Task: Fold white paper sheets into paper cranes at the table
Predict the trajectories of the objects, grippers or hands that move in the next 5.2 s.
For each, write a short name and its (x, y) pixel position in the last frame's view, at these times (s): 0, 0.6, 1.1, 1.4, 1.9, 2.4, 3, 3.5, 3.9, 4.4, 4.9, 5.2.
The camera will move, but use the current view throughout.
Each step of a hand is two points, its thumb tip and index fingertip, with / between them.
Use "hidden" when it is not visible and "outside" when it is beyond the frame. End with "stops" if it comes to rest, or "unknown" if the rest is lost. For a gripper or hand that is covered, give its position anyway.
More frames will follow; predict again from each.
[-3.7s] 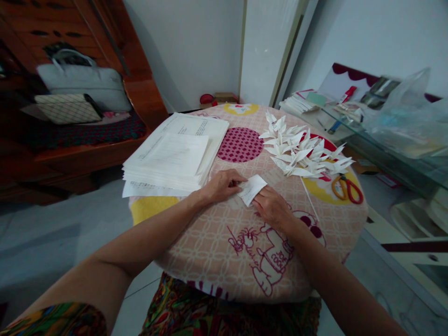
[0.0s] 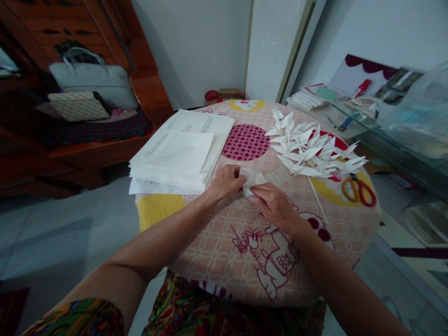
white folded origami paper: (253, 183) (248, 181) (246, 182) (247, 183) (244, 183) (245, 185) (246, 187) (243, 186) stops
left hand: (243, 178)/(242, 184) (239, 174)/(237, 180) (238, 172)/(239, 175) (238, 170)/(240, 172) (233, 171)/(236, 170) (237, 176)/(238, 174) (238, 178)/(236, 177) (232, 176)/(231, 178) (228, 180)/(229, 181) (222, 179)/(227, 182) (217, 174)/(223, 175) (230, 172)/(235, 172)
right hand: (252, 198)/(250, 201) (251, 194)/(246, 192) (252, 191)/(250, 195) (254, 191)/(250, 191) (252, 195)/(247, 192) (252, 194)/(248, 194) (260, 194)/(250, 181) (261, 198)/(248, 181) (261, 198)/(250, 185) (260, 200)/(246, 186) (260, 199)/(245, 188) (260, 199)/(245, 190)

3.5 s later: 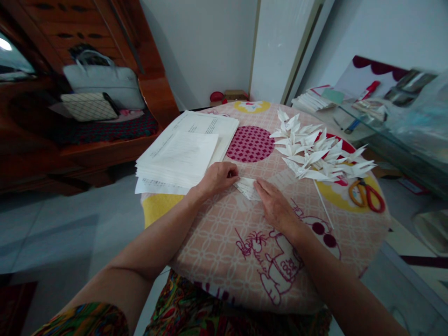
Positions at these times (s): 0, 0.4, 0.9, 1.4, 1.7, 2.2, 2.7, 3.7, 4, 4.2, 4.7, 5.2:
white folded origami paper: (247, 188) (247, 189) (244, 189) (244, 188) (244, 189) (252, 192) (259, 193) (256, 193) (259, 193) (259, 192) (244, 190) (241, 189)
left hand: (236, 178)/(236, 180) (233, 181)/(233, 183) (226, 181)/(231, 183) (221, 176)/(227, 177) (234, 174)/(239, 173) (247, 188)/(252, 187) (244, 191)/(257, 191) (246, 195)/(258, 193) (245, 194)/(257, 194) (245, 192)/(257, 194) (233, 185)/(241, 180) (225, 182)/(233, 181)
right hand: (265, 201)/(252, 183) (265, 201)/(254, 187) (265, 202)/(250, 187) (264, 201)/(250, 190) (264, 202)/(249, 191) (266, 201)/(253, 197) (281, 195)/(275, 193) (258, 213)/(256, 194) (270, 219)/(268, 202) (273, 203)/(265, 198) (258, 197)/(247, 185) (257, 200)/(244, 188)

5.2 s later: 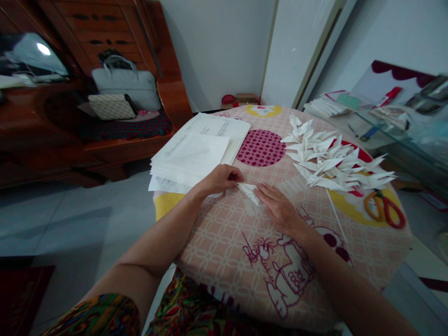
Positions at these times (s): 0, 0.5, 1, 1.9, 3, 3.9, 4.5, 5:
white folded origami paper: (250, 192) (250, 193) (250, 194) (244, 190) (244, 189) (242, 188) (258, 193) (263, 182)
left hand: (234, 184)/(242, 184) (242, 180)/(242, 184) (240, 184)/(244, 184) (238, 183)/(241, 182) (234, 182)/(239, 183) (233, 184)/(238, 183) (236, 176)/(238, 179) (259, 195)/(259, 189)
right hand: (266, 204)/(253, 192) (265, 204)/(253, 192) (260, 206)/(251, 192) (251, 207)/(240, 191) (246, 208)/(237, 193) (246, 207)/(237, 190) (270, 202)/(266, 188) (267, 194)/(271, 191)

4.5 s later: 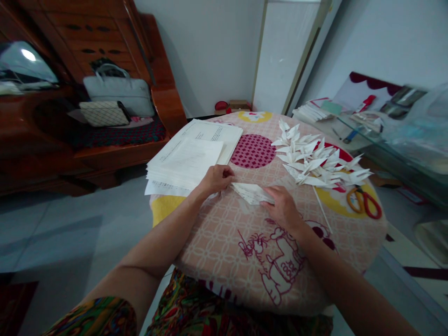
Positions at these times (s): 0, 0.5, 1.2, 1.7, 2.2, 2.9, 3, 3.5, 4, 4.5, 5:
white folded origami paper: (251, 193) (256, 183) (264, 191) (265, 190) (265, 188) (265, 183) (264, 183) (263, 183) (260, 188) (260, 188) (263, 185)
left hand: (231, 178)/(232, 181) (252, 194)/(252, 189) (267, 190)/(266, 185) (264, 187)/(260, 173) (264, 183)/(257, 176) (261, 182)/(255, 180) (261, 181)/(255, 179) (259, 181)/(254, 178) (263, 180)/(260, 178) (261, 180)/(258, 177) (259, 183)/(255, 180)
right hand: (263, 201)/(259, 188) (260, 194)/(264, 191) (270, 187)/(268, 193) (270, 186)/(271, 195) (272, 185)/(271, 195) (270, 195)/(269, 194) (269, 197)/(268, 194) (271, 197)/(270, 197) (263, 201)/(265, 200) (265, 199)/(267, 200) (271, 196)/(270, 202)

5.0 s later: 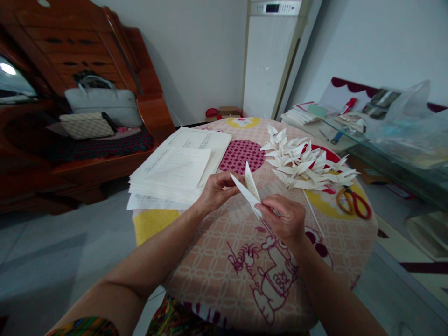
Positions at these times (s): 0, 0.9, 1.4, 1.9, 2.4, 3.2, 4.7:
white folded origami paper: (251, 192) (249, 194) (249, 195) (247, 196) (247, 196) (249, 210) (242, 214)
left hand: (246, 191)/(242, 187) (260, 207)/(252, 202) (261, 211)/(254, 206) (258, 207)/(251, 204) (256, 205)/(251, 202) (246, 193)/(240, 194) (230, 198)/(228, 200)
right hand: (259, 204)/(259, 210) (249, 209)/(258, 220) (248, 211)/(259, 221) (250, 211)/(257, 219) (255, 209)/(256, 215) (258, 207)/(262, 214) (253, 218)/(241, 215)

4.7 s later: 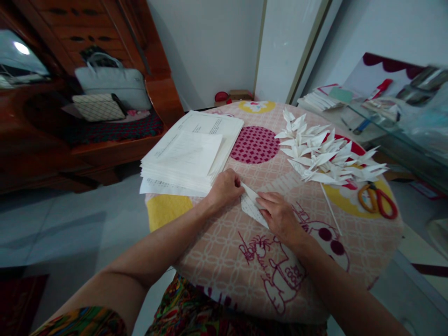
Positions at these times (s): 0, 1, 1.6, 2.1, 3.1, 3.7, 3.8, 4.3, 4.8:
white folded origami paper: (252, 204) (250, 205) (250, 206) (250, 207) (252, 208) (257, 211) (257, 210) (255, 206) (262, 205)
left hand: (240, 188)/(238, 189) (235, 185)/(235, 185) (245, 179)/(242, 175) (246, 185)/(245, 177) (246, 186)/(252, 189) (252, 202)/(256, 197) (252, 206)/(257, 197) (250, 209)/(259, 183) (254, 197)/(258, 174)
right hand: (264, 209)/(252, 205) (261, 208)/(249, 208) (261, 209)/(246, 200) (259, 209)/(245, 199) (260, 209)/(253, 213) (274, 208)/(265, 213) (274, 204)/(265, 206) (259, 198)/(258, 190) (263, 195)/(264, 192)

